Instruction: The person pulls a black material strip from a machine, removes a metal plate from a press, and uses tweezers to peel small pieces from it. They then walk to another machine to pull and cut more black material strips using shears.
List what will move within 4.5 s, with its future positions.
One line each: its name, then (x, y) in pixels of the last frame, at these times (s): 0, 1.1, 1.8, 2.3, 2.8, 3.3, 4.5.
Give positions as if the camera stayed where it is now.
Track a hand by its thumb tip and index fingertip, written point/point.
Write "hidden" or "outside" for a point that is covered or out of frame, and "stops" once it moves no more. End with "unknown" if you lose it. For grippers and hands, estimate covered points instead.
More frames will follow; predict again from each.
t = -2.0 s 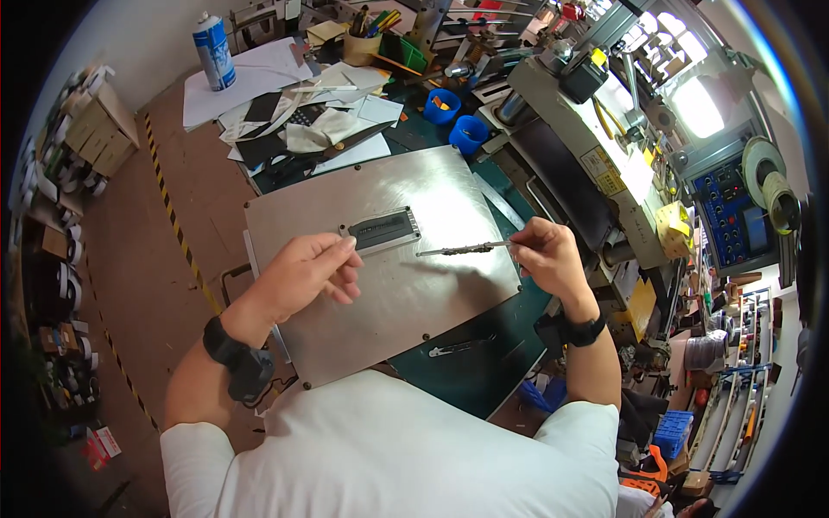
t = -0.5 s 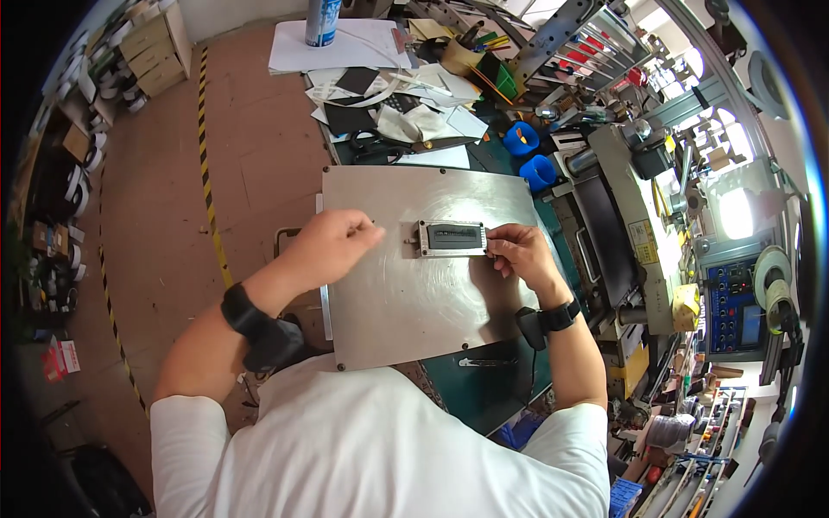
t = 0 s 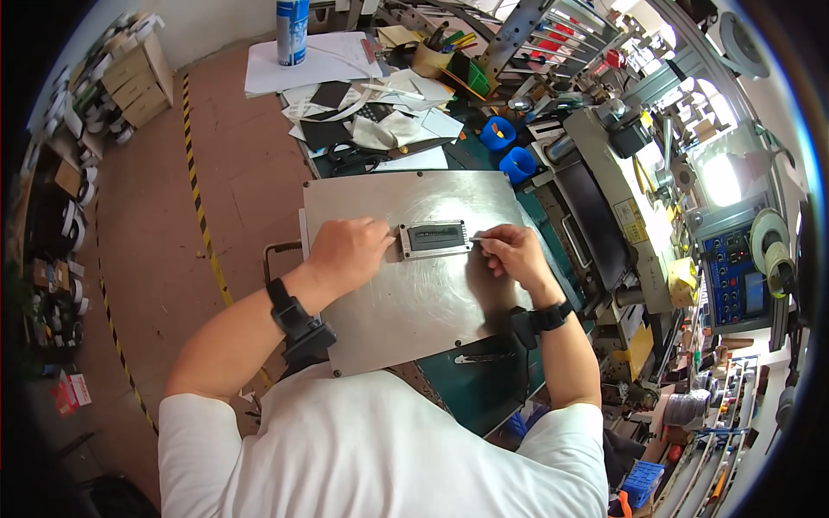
long metal hex key: (469, 240) (465, 231) (556, 292) (542, 311) (542, 311) hidden hidden
left hand: (385, 244)/(380, 236) (366, 235)/(363, 237) (367, 226)/(374, 236) (335, 244)/(355, 235) (372, 408)/(370, 428) (344, 502)/(325, 505) (270, 507)/(279, 511)
right hand: (489, 242)/(483, 241) (495, 233)/(489, 231) (568, 318)/(566, 318) (530, 379)/(533, 374) (321, 436)/(341, 432) (299, 487)/(308, 492) outside

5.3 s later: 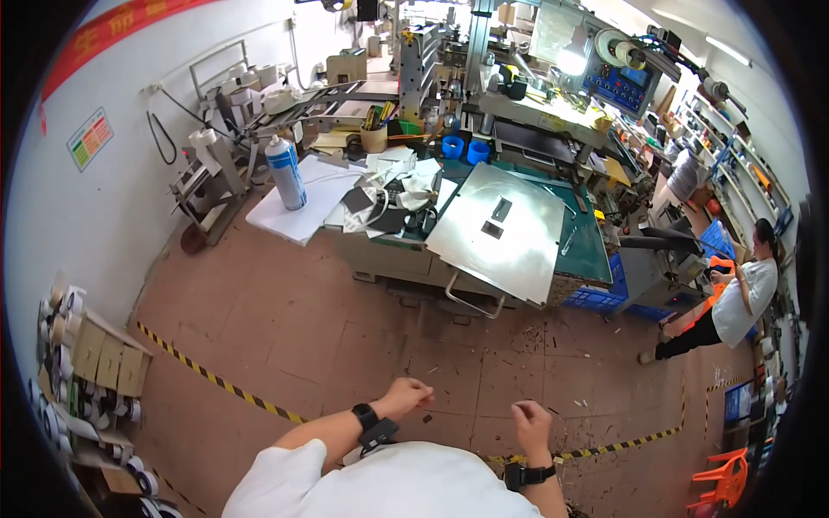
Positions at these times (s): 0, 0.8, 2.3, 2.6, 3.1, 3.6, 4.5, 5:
long black material strip: hidden hidden (231, 160) (231, 160) (259, 159) (249, 141) (255, 168) (259, 168)
left hand: (432, 389)/(431, 396) (277, 379)/(278, 383) (164, 314)/(167, 320) (173, 279)/(174, 284) (184, 214)/(182, 218) (222, 166)/(222, 169) (216, 184)/(215, 189) (213, 195)/(211, 201)
right hand: (515, 408)/(516, 407) (350, 336)/(351, 333) (212, 199)/(213, 202) (243, 154)/(246, 159) (272, 148)/(276, 152) (257, 133)/(256, 135) (277, 137)/(278, 145) (269, 143)/(269, 152)

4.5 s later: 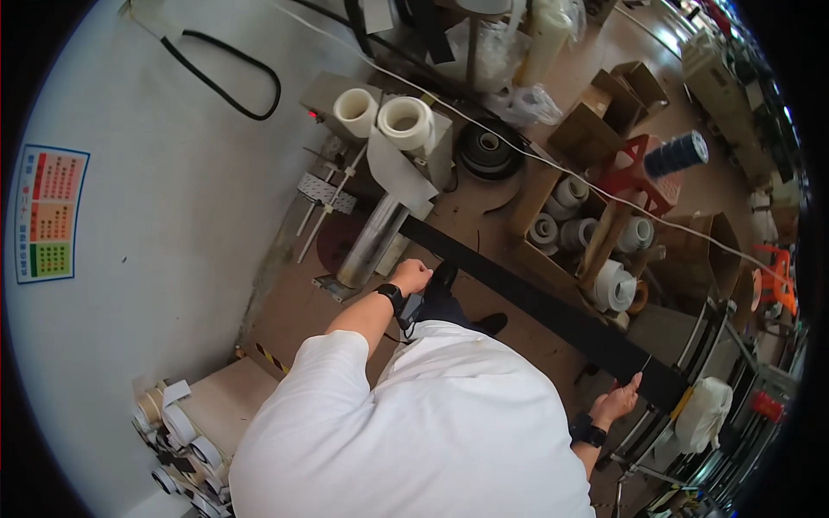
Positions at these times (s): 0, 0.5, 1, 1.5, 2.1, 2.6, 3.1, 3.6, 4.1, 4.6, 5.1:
long black material strip: (551, 311) (561, 324) (586, 329) (637, 335) (651, 330) (645, 315) (722, 458) stops
left hand: (431, 272)/(426, 276) (410, 262)/(403, 269) (483, 251)/(477, 255) (650, 360)/(662, 333) (651, 360)/(666, 330) (641, 335)/(653, 311) (524, 379)/(527, 376) (538, 479)/(540, 471) outside/(538, 513) outside/(566, 515) (583, 499)/(581, 495)
right hand: (642, 376)/(631, 374) (623, 368)/(612, 378) (545, 386)/(544, 385) (433, 447)/(425, 447) (450, 447)/(443, 446) (481, 467)/(475, 463) (439, 493)/(436, 490) outside/(427, 516) outside outside outside

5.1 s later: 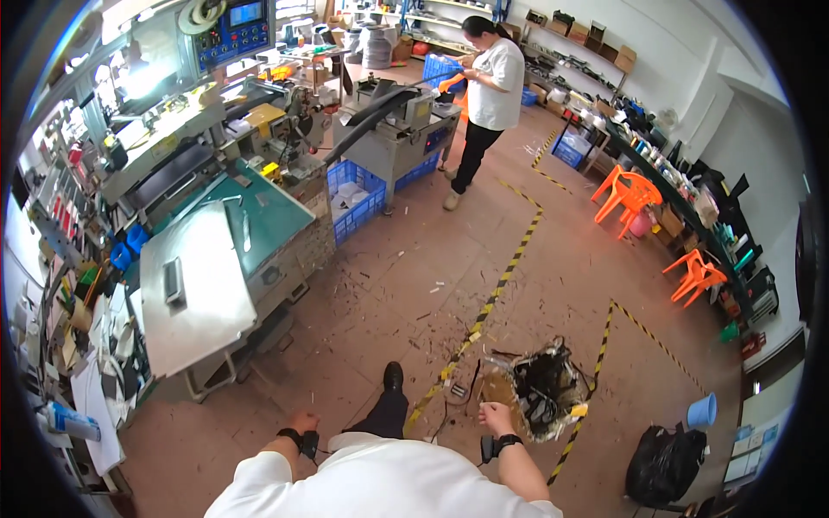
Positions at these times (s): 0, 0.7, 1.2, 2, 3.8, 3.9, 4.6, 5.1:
left hand: (318, 415)/(315, 418) (363, 311)/(363, 318) (362, 256)/(358, 265) (338, 186)/(334, 193) (239, 218)/(245, 228) (236, 226)/(243, 236) (135, 350)/(135, 359) (139, 363)/(131, 366)
right hand: (482, 405)/(479, 409) (490, 329)/(491, 334) (481, 258)/(483, 263) (454, 196)/(457, 200) (371, 179)/(375, 181) (369, 179)/(373, 181) (398, 217)/(399, 214) (387, 204)/(391, 207)

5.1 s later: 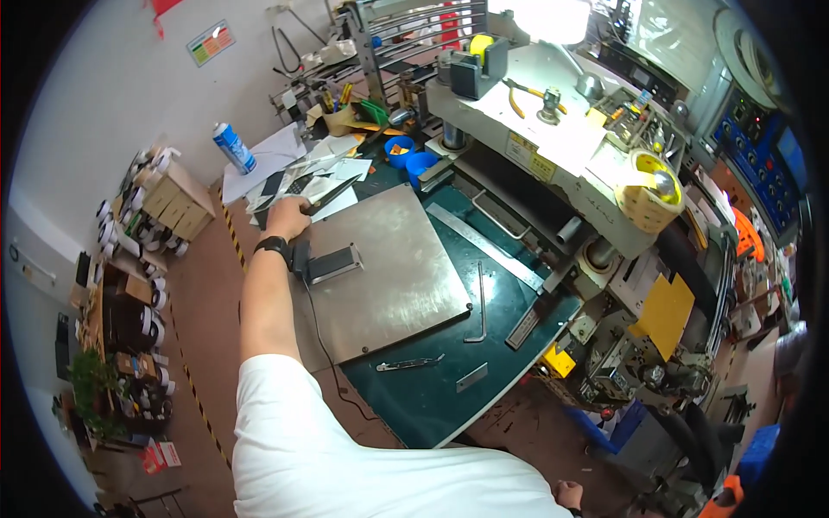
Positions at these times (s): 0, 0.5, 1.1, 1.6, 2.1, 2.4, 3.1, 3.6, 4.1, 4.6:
large black-handled shears: (315, 203) (278, 190) (349, 437) (650, 478) (650, 464) (651, 453) (656, 453) (668, 415) (667, 401) (665, 397)
long black material strip: (674, 428) (674, 428) (674, 428) (674, 428) (674, 428) (674, 428) (685, 399) (696, 386) stops
left hand: (308, 219)/(307, 207) (274, 200)/(275, 189) (345, 449)/(370, 427) (655, 478)/(646, 482) (661, 452)/(653, 460) (638, 412)/(630, 413) (652, 356)/(648, 361) (662, 355)/(665, 359) stops
right hand: (560, 481)/(556, 486) (550, 482)/(550, 485) (563, 467)/(561, 460) (609, 506)/(605, 499) (643, 481)/(638, 475) (644, 472)/(637, 475) (649, 473)/(647, 475) (672, 434)/(658, 442) (666, 417)/(656, 424) (665, 410)/(652, 417)

